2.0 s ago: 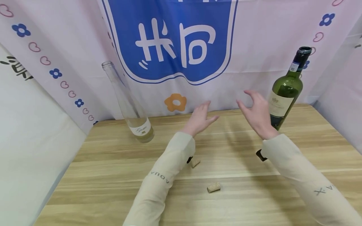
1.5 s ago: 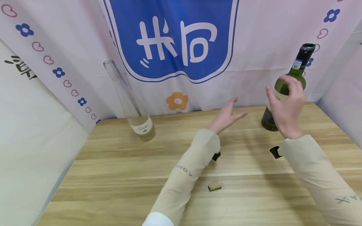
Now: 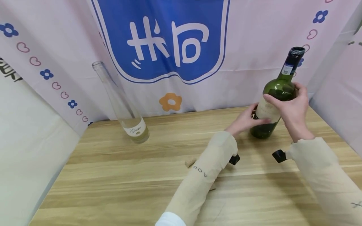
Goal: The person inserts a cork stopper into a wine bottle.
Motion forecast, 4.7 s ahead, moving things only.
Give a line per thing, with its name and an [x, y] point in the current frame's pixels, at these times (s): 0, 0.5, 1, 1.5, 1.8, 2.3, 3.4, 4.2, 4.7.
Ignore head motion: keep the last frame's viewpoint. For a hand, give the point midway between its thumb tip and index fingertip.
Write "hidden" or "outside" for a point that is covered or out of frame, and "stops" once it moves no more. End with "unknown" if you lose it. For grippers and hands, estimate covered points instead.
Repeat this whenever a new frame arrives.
green wine bottle: [275, 99] [267, 103] [259, 118] [254, 134] [250, 142] [247, 145] stops
cork stopper: [208, 187] [208, 187] [208, 187] [208, 187] [208, 187] [208, 187] [208, 187] [212, 178] [215, 158]
left hand: [261, 111] [255, 119] [249, 136] [244, 151] [243, 156] [241, 158] [213, 181] [206, 176] [215, 158]
right hand: [274, 87] [265, 93] [256, 109] [248, 128] [245, 134] [243, 139] stops

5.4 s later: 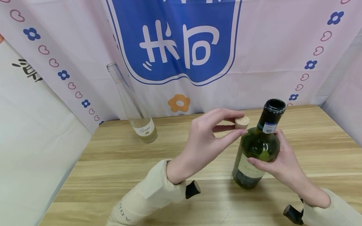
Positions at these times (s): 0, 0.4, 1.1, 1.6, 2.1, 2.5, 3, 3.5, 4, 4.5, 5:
green wine bottle: [258, 148] [258, 148] [258, 149] [258, 149] [258, 149] [259, 149] [258, 148] [258, 148] [266, 138] [282, 112] [296, 106]
cork stopper: [242, 123] [259, 104] [280, 91] [279, 98] [279, 99] [279, 99] [279, 99] [279, 99] [290, 87] [313, 55] [327, 51]
left hand: [239, 125] [257, 106] [279, 93] [278, 100] [278, 101] [265, 110] [239, 147] [245, 165] [256, 158] [265, 131] [275, 122]
right hand: [250, 142] [251, 142] [250, 142] [250, 142] [251, 142] [250, 142] [250, 142] [250, 142] [258, 133] [275, 105] [291, 98]

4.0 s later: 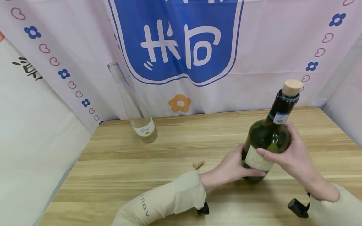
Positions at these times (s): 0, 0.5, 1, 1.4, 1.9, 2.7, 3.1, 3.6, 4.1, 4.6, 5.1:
green wine bottle: [267, 139] [284, 113] [297, 107] [310, 109] [311, 111] stops
cork stopper: [292, 88] [316, 56] [330, 53] [345, 55] [345, 59] [341, 60] stops
left hand: [257, 159] [266, 132] [276, 123] [286, 127] [288, 131] [244, 136] [218, 136] [193, 139] [170, 141] [153, 146] [133, 135]
right hand: [260, 134] [277, 106] [292, 99] [304, 100] [306, 103] [325, 87] [250, 105] [227, 130] [215, 141] [197, 143] [173, 136]

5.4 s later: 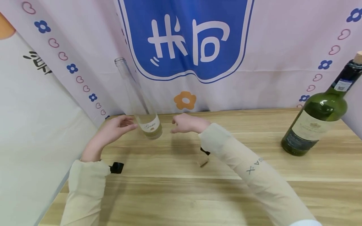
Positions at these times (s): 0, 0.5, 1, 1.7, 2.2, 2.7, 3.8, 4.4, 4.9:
clear glass bottle: [140, 104] [140, 104] [139, 104] [142, 107] [148, 116] [161, 130] [174, 143] stops
left hand: [131, 121] [128, 106] [133, 98] [141, 103] [147, 114] [161, 131] [175, 146] stops
right hand: [166, 127] [150, 116] [144, 112] [145, 117] [149, 128] [160, 145] [174, 157] [188, 157] [193, 161]

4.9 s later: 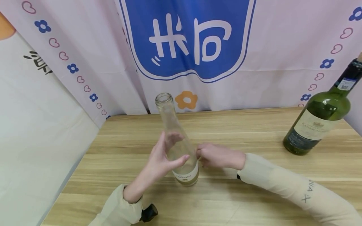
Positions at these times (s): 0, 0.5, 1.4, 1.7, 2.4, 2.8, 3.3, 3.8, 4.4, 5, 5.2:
cork stopper: [202, 163] [202, 162] [202, 134] [199, 126] [189, 98] [180, 82] [161, 82] [160, 90] [161, 93] stops
right hand: [195, 161] [198, 161] [195, 137] [192, 127] [183, 99] [173, 83] [155, 84] [153, 92] [152, 96] [167, 99] [179, 112]

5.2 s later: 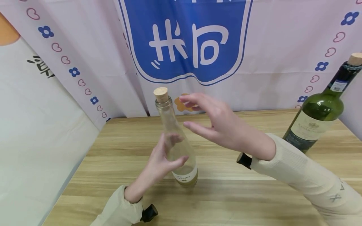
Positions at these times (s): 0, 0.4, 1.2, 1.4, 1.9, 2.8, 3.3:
clear glass bottle: [177, 146] [177, 146] [177, 145] [177, 145] [176, 144] [147, 102] [145, 94]
cork stopper: [161, 95] [161, 95] [161, 95] [161, 95] [161, 95] [124, 47] [126, 40]
left hand: [177, 146] [178, 146] [178, 146] [178, 146] [177, 145] [149, 105] [146, 91]
right hand: [177, 113] [188, 134] [186, 162] [184, 165] [179, 164] [153, 126] [147, 113]

